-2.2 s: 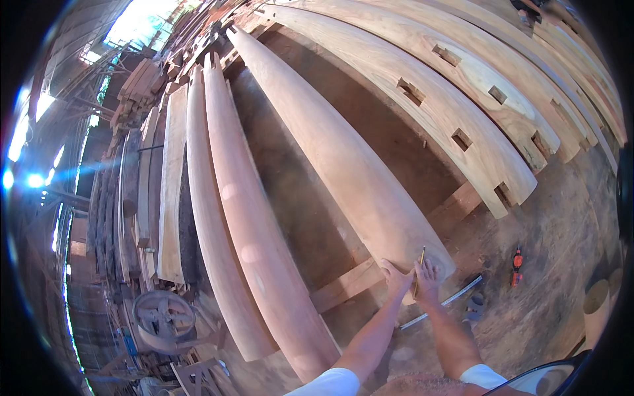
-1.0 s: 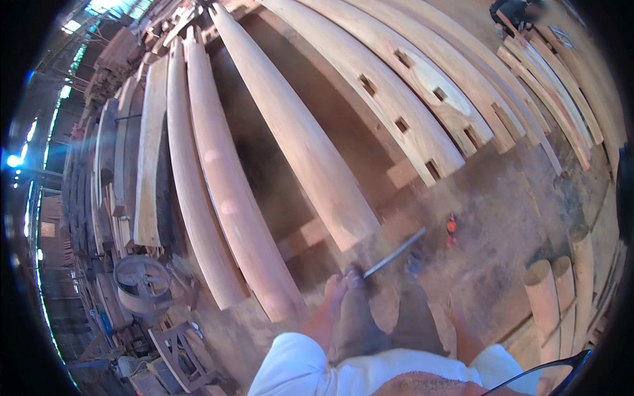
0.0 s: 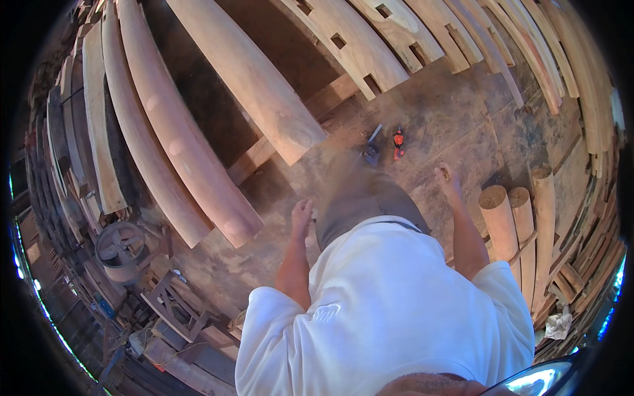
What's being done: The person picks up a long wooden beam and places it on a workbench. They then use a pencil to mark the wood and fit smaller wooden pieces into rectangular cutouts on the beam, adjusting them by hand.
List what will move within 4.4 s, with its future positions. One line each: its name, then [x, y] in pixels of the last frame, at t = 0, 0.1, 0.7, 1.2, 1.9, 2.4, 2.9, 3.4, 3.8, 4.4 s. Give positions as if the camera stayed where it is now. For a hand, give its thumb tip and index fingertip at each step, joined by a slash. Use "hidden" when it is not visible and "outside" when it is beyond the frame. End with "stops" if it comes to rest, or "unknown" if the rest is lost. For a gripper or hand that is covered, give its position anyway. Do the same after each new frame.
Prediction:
yellow and black pencil: [445, 173] [448, 168] [437, 129] outside hidden hidden hidden hidden outside outside
left hand: [311, 200]/[308, 200] [315, 197]/[315, 195] [304, 150]/[311, 150] [226, 89]/[231, 96] [211, 27]/[215, 35] outside/[184, 2] outside outside outside outside
right hand: [437, 170]/[439, 165] [438, 164]/[440, 161] [427, 129]/[429, 125] outside outside outside outside outside outside outside

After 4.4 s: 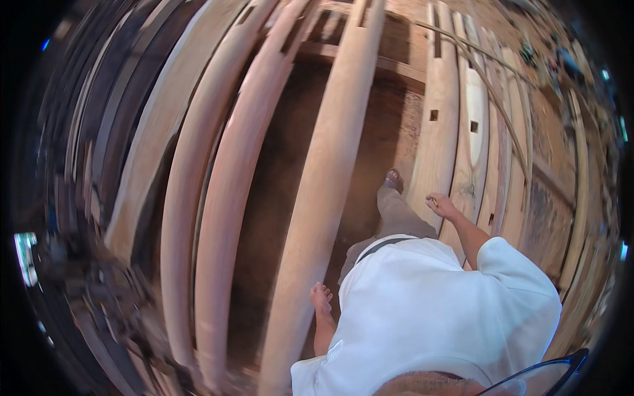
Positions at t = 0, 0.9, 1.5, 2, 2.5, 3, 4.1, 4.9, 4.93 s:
long round wooden beam with slots: [325, 178] [325, 178] [325, 178] [325, 178] [325, 178] [325, 178] [325, 178] [367, 22] [368, 22]
yellow and black pencil: [432, 201] [449, 105] [438, 51] [448, 23] [446, 5] outside outside outside outside
left hand: [319, 282]/[322, 283] [363, 123]/[357, 131] [348, 23]/[346, 27] [371, 3]/[367, 9] outside outside outside [382, 2]/[395, 8] [383, 1]/[394, 9]
right hand: [427, 203]/[427, 199] [445, 104]/[445, 104] [435, 49]/[434, 51] [443, 19]/[442, 22] [447, 31]/[445, 34] outside outside outside outside

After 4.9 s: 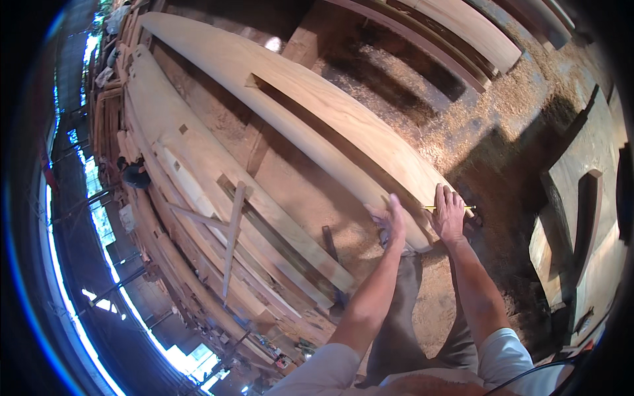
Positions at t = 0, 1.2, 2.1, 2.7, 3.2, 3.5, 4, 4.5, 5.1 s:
long round wooden beam with slots: [282, 97] [260, 71] [260, 70] [288, 44] [282, 57] [302, 67] [299, 74] [301, 29] [301, 29]
yellow and black pencil: [449, 207] [447, 181] [475, 162] [472, 147] [469, 153] [463, 156] [486, 193] [508, 230] [528, 274]
left hand: [391, 200]/[364, 207] [412, 178]/[384, 173] [426, 171]/[395, 164] [444, 153]/[403, 151] [445, 171]/[411, 159] [442, 189]/[418, 174] [404, 281]/[393, 269] [387, 319]/[381, 309] [367, 310]/[368, 299]
right hand: [427, 213]/[442, 186] [441, 182]/[448, 159] [459, 158]/[464, 144] [454, 150]/[464, 125] [463, 147]/[459, 130] [463, 151]/[456, 134] [472, 187]/[473, 166] [515, 282]/[517, 277] [518, 279]/[523, 277]

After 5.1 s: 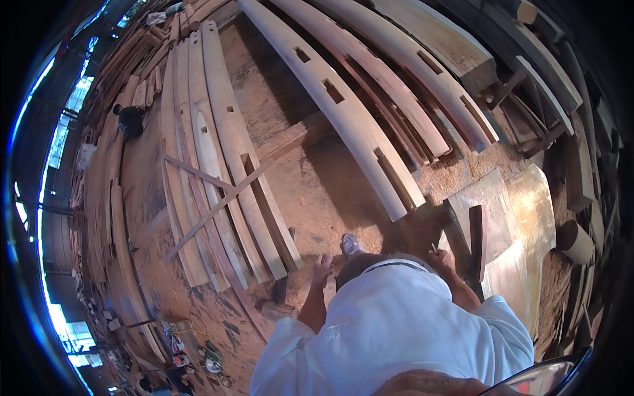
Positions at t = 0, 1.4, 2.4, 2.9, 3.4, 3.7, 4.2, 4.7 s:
yellow and black pencil: [435, 250] [437, 228] [355, 117] [316, 77] hidden hidden hidden hidden
left hand: [331, 255]/[329, 256] [333, 268]/[329, 269] [279, 176]/[281, 180] [260, 143]/[260, 149] [239, 106]/[241, 109] [215, 78]/[217, 81] [220, 73]/[221, 76] [214, 52]/[216, 55]
right hand: [428, 251]/[432, 256] [432, 229]/[436, 237] [366, 171]/[375, 178] [310, 77]/[316, 83] [293, 68]/[299, 72] [278, 59]/[283, 62] [266, 41]/[270, 42] [248, 26]/[253, 27]

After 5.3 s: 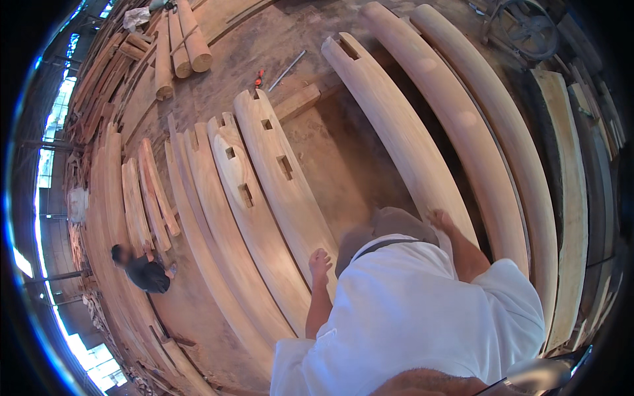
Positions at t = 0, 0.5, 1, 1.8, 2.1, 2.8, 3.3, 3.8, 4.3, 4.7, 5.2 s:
long round wooden beam with slots: [416, 158] [416, 158] [416, 158] [416, 158] [416, 158] [416, 158] [416, 158] [356, 56] [355, 62] [366, 74] [407, 125]
yellow and black pencil: hidden [401, 123] [360, 98] [330, 65] [309, 52] [302, 35] [277, 15] [335, 38] [341, 47] [329, 43] [295, 13]
left hand: [321, 251]/[321, 250] [295, 189]/[296, 191] [249, 108]/[249, 114] [240, 41]/[241, 46] [249, 16]/[249, 21] outside outside/[341, 3] outside/[337, 2] outside/[338, 2] [337, 1]/[342, 3] outside
right hand: [426, 213]/[431, 217] [393, 124]/[399, 130] [354, 97]/[357, 104] [325, 62]/[327, 68] [306, 48]/[307, 55] [305, 30]/[301, 35] [281, 14]/[280, 17] [336, 36]/[343, 42] [343, 44]/[348, 50] [334, 35]/[333, 40] [297, 8]/[293, 11]

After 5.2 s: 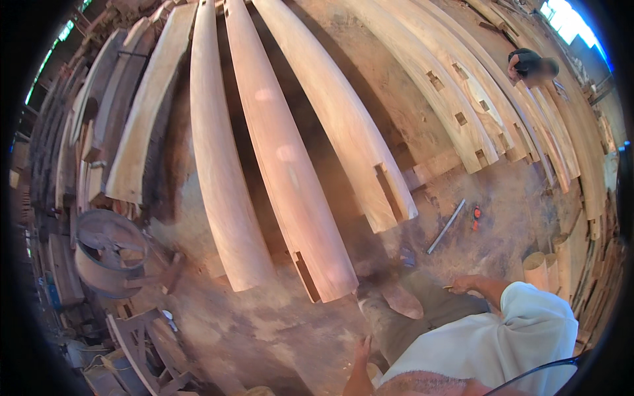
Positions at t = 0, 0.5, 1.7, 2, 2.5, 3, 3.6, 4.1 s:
yellow and black pencil: [451, 287] [464, 273] hidden hidden [559, 236] [495, 281] [530, 296] hidden
dark-framed eyeglasses: hidden hidden hidden hidden hidden [511, 308] [500, 324] hidden
left hand: [370, 334]/[364, 336] [387, 297]/[380, 296] [406, 308]/[397, 307] [406, 319]/[402, 323] unknown
right hand: [449, 293]/[453, 293] [460, 274]/[460, 274] unknown

